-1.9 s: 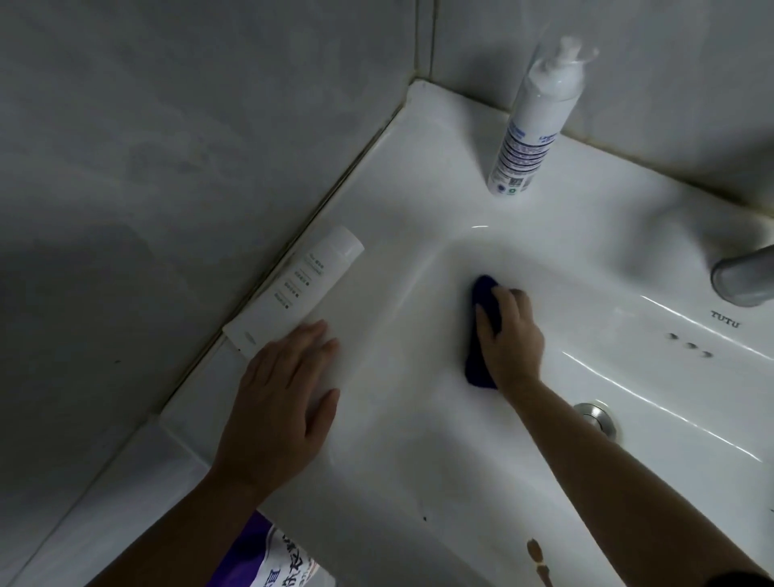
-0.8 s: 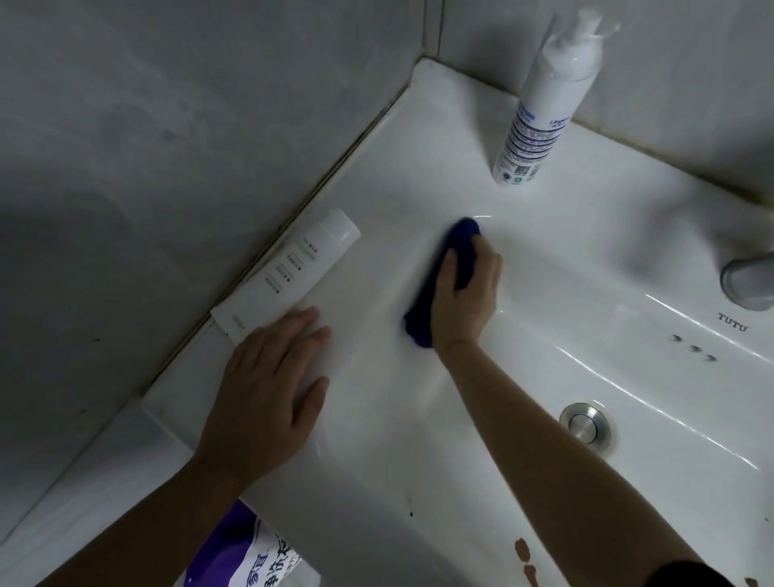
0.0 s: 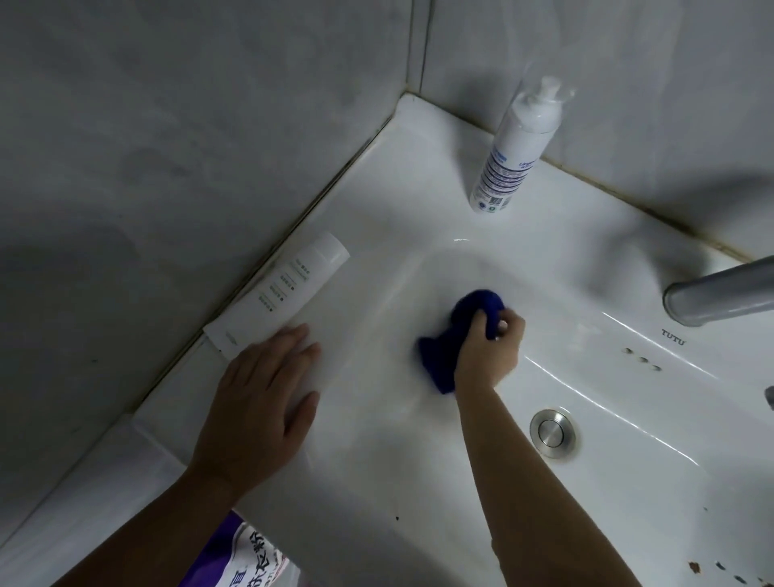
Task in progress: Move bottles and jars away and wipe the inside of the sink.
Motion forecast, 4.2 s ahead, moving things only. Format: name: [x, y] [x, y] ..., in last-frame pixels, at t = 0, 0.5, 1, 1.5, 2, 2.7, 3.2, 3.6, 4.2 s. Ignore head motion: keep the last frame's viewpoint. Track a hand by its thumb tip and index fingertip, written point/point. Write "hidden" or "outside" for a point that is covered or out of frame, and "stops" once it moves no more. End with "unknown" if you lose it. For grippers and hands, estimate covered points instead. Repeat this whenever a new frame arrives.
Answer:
blue cleaning cloth: [460, 339] [496, 374] [397, 403] [401, 352] [444, 419] [416, 524] [411, 545] outside outside
left hand: [317, 388]/[311, 346] [315, 388]/[312, 345] [315, 387]/[310, 345] [316, 387]/[309, 345] [314, 386]/[311, 344] [314, 387]/[311, 345] [310, 388]/[312, 348] [287, 409]/[299, 371] [329, 476]/[315, 420]
right hand: [484, 311]/[494, 310] [516, 349]/[528, 337] [389, 377]/[396, 359] [396, 315]/[402, 296] [426, 397]/[421, 376] [382, 485]/[369, 464] [379, 493]/[366, 468] outside/[290, 569] [551, 567]/[544, 550]

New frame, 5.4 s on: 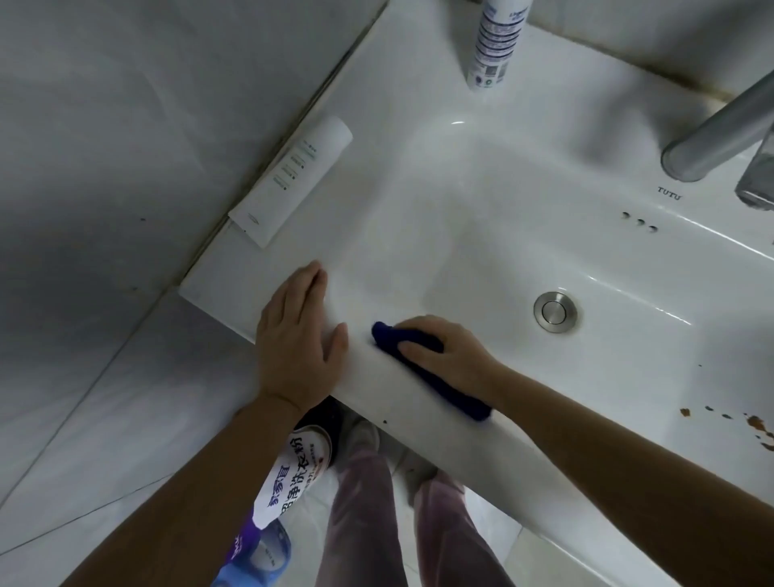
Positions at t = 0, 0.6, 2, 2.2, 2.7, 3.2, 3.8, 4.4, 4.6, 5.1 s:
blue cleaning cloth: [429, 369] [453, 456] [552, 525] [474, 430] [453, 377] [477, 403] [561, 505] outside outside [620, 496]
left hand: [342, 322]/[320, 274] [339, 326]/[321, 275] [402, 356]/[403, 314] [410, 362]/[406, 328] [413, 363]/[402, 340] [411, 358]/[392, 357] [408, 360]/[384, 368] [497, 427]/[502, 412] [570, 474]/[571, 445] [533, 445]/[499, 428]
right hand: [399, 347]/[386, 335] [425, 429]/[419, 404] [556, 479]/[570, 463] [457, 380]/[459, 373] [426, 350]/[420, 337] [444, 373]/[431, 357] [531, 456]/[542, 439] outside [631, 563]/[658, 550] [591, 452]/[581, 443]

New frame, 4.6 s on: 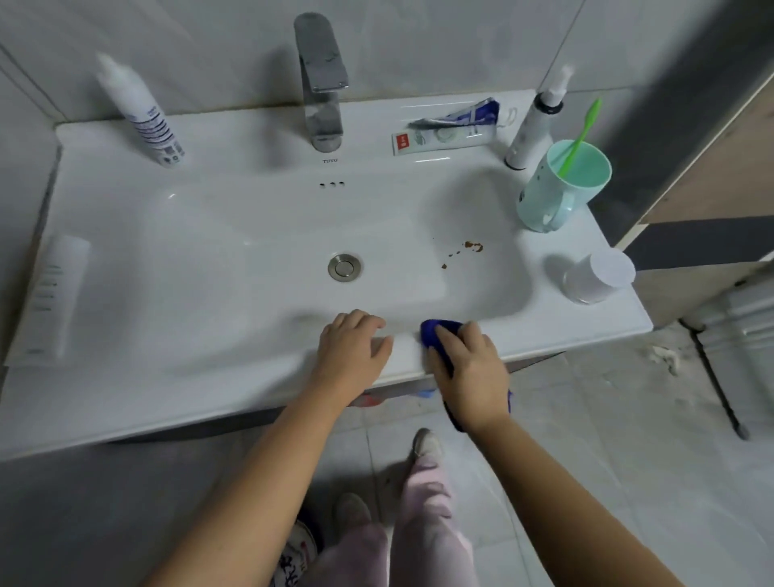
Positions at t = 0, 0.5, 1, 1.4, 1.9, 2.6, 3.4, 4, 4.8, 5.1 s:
blue cleaning cloth: [455, 369] [433, 330] [390, 338] [335, 350] [399, 364] [473, 282] [471, 221] [461, 284] [464, 265] [442, 233]
left hand: [385, 335]/[380, 321] [350, 335]/[337, 348] [339, 330]/[331, 341] [248, 356]/[243, 359] [335, 350]/[330, 344] [362, 290]/[355, 270] [391, 269]/[377, 270] [386, 282]/[379, 262] [385, 285]/[380, 260] [385, 278]/[378, 262]
right hand: [440, 349]/[445, 331] [401, 319]/[399, 321] [358, 332]/[349, 329] [296, 337]/[295, 334] [370, 360]/[372, 337] [447, 263]/[450, 253] [465, 227]/[454, 202] [443, 293]/[436, 275] [448, 258]/[450, 246] [428, 223]/[433, 217]

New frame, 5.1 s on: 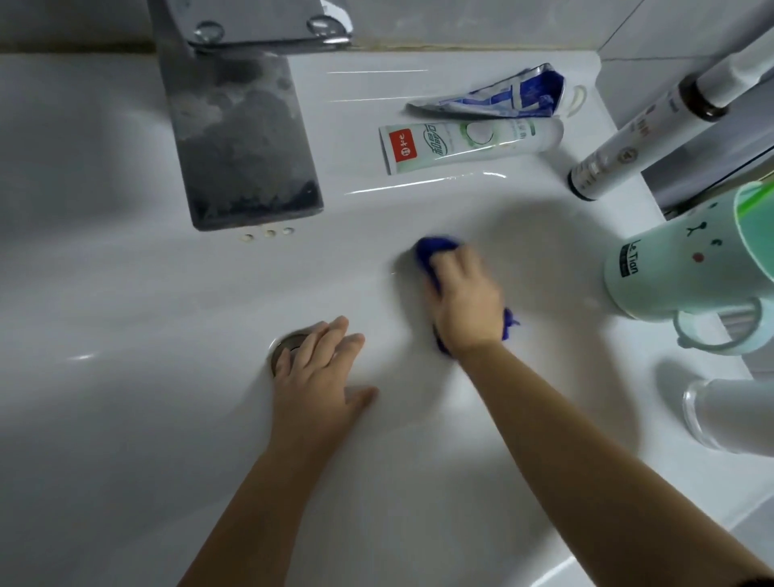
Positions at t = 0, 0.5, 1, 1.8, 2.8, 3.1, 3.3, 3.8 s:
blue cleaning cloth: [457, 294] [424, 361] [551, 420] [433, 439] [461, 347] [435, 293] [448, 309] [450, 281]
left hand: [377, 387]/[355, 343] [372, 390]/[356, 340] [367, 384]/[354, 333] [264, 427]/[225, 361] [301, 433]/[253, 368] [315, 414]/[268, 354] [314, 416]/[269, 352] [311, 411]/[266, 357]
right hand: [434, 277]/[441, 265] [408, 352]/[409, 329] [521, 423]/[512, 402] [404, 423]/[390, 390] [453, 336]/[456, 302] [429, 272]/[452, 243] [445, 283]/[453, 252] [444, 266]/[447, 237]

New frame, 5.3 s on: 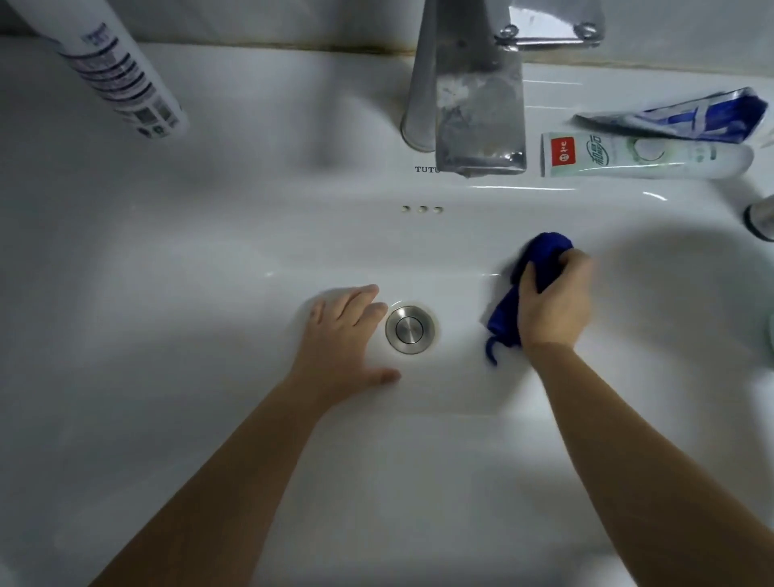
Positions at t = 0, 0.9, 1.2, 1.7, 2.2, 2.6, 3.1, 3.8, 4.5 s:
blue cleaning cloth: [525, 290] [462, 269] [339, 256] [373, 256] [338, 300] [189, 363] [247, 394] [379, 411] [504, 384]
left hand: [403, 372]/[385, 300] [292, 382]/[255, 329] [290, 381]/[248, 330] [269, 371]/[223, 311] [135, 382]/[80, 324] [139, 382]/[81, 319] [136, 380]/[78, 321] [325, 367]/[294, 314] [329, 406]/[309, 344]
right hand: [536, 265]/[562, 259] [481, 244]/[507, 230] [347, 233]/[362, 208] [370, 241]/[373, 211] [342, 274]/[350, 251] [173, 340]/[175, 307] [223, 371]/[219, 344] [362, 402]/[355, 384] [494, 367]/[497, 341]

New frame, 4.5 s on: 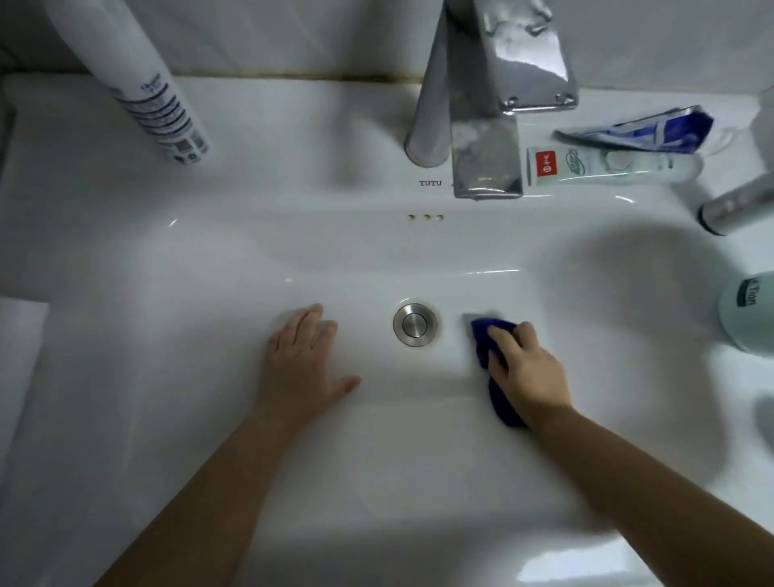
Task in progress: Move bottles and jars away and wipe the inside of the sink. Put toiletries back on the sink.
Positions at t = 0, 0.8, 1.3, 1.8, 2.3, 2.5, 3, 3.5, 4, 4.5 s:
blue cleaning cloth: [502, 369] [505, 382] [615, 414] [297, 477] [126, 475] [118, 473] [91, 450] stops
mint green mug with green toothbrush: [750, 312] [750, 312] [750, 312] [750, 312] [750, 312] [750, 312] [750, 312] [750, 312] [750, 312] [766, 299]
left hand: [347, 397]/[325, 342] [385, 412]/[335, 365] [376, 481]/[333, 412] outside outside outside outside outside/[679, 549] outside outside
right hand: [492, 354]/[494, 331] [515, 355]/[512, 327] [657, 406]/[664, 367] [194, 560]/[196, 491] [7, 537]/[64, 445] [13, 550]/[65, 444] outside/[354, 549] outside outside outside

